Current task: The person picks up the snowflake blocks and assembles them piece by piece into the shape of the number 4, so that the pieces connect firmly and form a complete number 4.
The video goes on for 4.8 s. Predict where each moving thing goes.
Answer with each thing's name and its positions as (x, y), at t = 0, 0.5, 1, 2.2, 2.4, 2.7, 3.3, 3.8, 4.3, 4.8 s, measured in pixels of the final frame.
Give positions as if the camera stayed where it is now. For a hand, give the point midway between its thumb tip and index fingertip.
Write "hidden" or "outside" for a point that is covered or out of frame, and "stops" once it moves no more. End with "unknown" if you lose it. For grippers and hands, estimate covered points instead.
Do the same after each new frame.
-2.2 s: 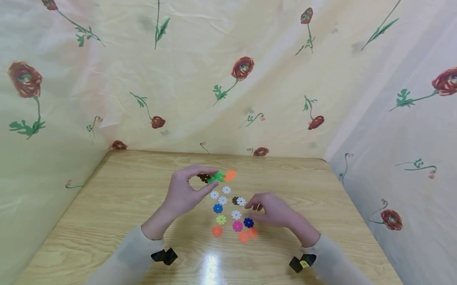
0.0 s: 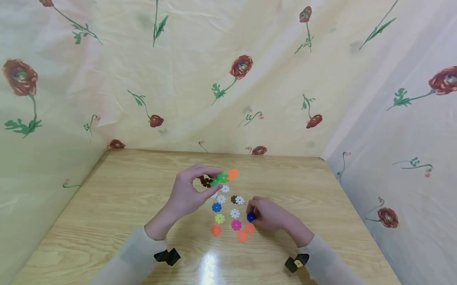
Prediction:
dark blue snowflake block: (251, 216) (252, 206) (253, 178) (243, 180) (242, 182) (244, 182) (245, 183) (247, 178) (248, 176) (238, 165)
left hand: (230, 180) (230, 179) (229, 179) (233, 182) (234, 182) (236, 182) (239, 183) (241, 181) (235, 178) (226, 172)
right hand: (257, 218) (259, 206) (263, 179) (253, 180) (253, 182) (254, 183) (255, 185) (257, 179) (259, 172) (247, 180)

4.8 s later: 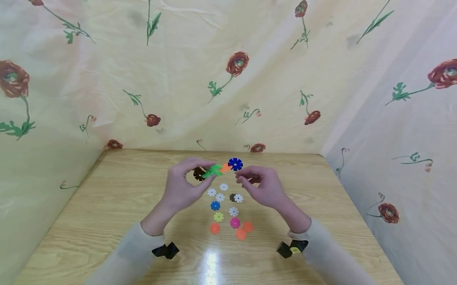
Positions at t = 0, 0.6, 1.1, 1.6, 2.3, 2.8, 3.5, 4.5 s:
dark blue snowflake block: (235, 164) (236, 165) (239, 167) (238, 168) (238, 168) (238, 169) (239, 171) (241, 177)
yellow snowflake block: (218, 216) (218, 216) (218, 217) (221, 216) (234, 197) (253, 166) (250, 170) (250, 179)
left hand: (223, 171) (224, 172) (225, 173) (225, 174) (225, 174) (224, 173) (226, 173) (233, 180)
right hand: (245, 178) (225, 203) (223, 219) (224, 221) (240, 197) (267, 170) (265, 173) (263, 180)

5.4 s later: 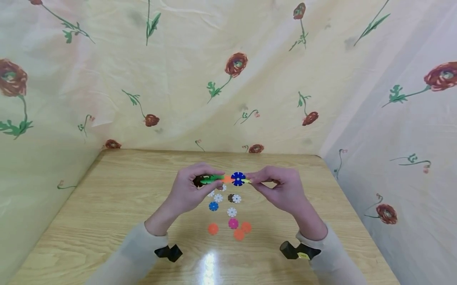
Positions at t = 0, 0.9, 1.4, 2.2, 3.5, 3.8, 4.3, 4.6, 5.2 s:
dark blue snowflake block: (238, 179) (241, 170) (237, 169) (234, 170) stops
yellow snowflake block: (246, 180) (251, 170) (248, 168) (246, 169) stops
orange snowflake block: (213, 229) (213, 229) (213, 229) (213, 229) (217, 225) (231, 207) (250, 177) (257, 169) (258, 169)
left hand: (231, 181) (230, 175) (225, 173) (223, 174) stops
right hand: (259, 184) (261, 168) (247, 183) (214, 221) (221, 227) (233, 209) (257, 178) (266, 169) (267, 168)

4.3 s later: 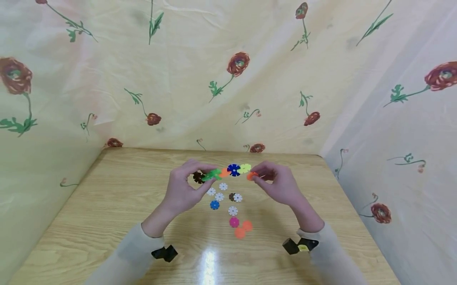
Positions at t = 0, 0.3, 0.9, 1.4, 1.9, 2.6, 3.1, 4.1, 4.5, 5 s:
brown, green and orange snowflake block assembly: (214, 174) (213, 174) (214, 175) (213, 177) (211, 182) (209, 180) (213, 177) (230, 175) (227, 170) (225, 167)
dark blue snowflake block: (233, 169) (233, 170) (235, 171) (235, 173) (234, 175) (233, 176) (236, 170) (246, 163) (242, 158) (241, 155)
yellow snowflake block: (245, 168) (245, 169) (247, 170) (246, 172) (244, 174) (243, 174) (246, 169) (255, 159) (251, 153) (249, 150)
orange snowflake block: (252, 176) (259, 168) (261, 168) (257, 170) (255, 171) (253, 171) (256, 165) (265, 153) (260, 147) (259, 144)
left hand: (223, 175) (223, 175) (224, 176) (225, 177) (229, 182) (228, 181) (230, 177) (228, 182) (225, 178) (224, 176)
right hand: (259, 177) (268, 168) (269, 167) (264, 169) (262, 171) (260, 172) (261, 167) (271, 153) (266, 162) (252, 182)

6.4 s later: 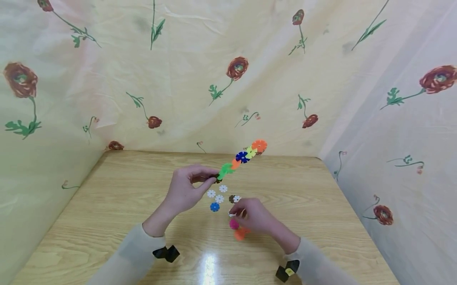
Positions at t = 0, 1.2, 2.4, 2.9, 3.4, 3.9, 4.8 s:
dark blue snowflake block: (243, 158) (243, 158) (246, 158) (246, 159) (249, 161) (252, 160) (241, 149)
yellow snowflake block: (251, 152) (252, 152) (253, 153) (254, 154) (257, 156) (262, 155) (249, 144)
orange snowflake block: (260, 146) (260, 147) (263, 147) (263, 147) (266, 150) (271, 150) (259, 137)
pink snowflake block: (234, 224) (230, 225) (231, 180) (228, 182) (231, 183) (233, 182) (226, 170)
right hand: (239, 217) (233, 228) (242, 185) (239, 186) (244, 188) (244, 187) (241, 177)

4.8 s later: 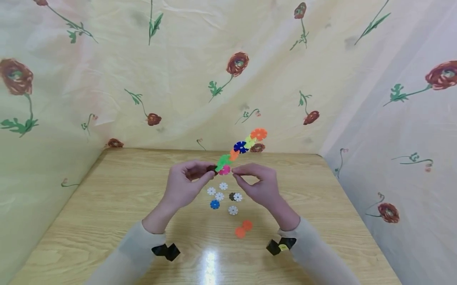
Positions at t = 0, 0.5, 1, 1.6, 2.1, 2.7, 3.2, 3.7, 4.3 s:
light blue snowflake block: (215, 204) (215, 204) (216, 207) (215, 213) (214, 213) (218, 216) (230, 184) (242, 164) (236, 170)
right hand: (241, 175) (224, 192) (218, 211) (216, 217) (217, 217) (221, 219) (235, 187) (253, 164) (249, 170)

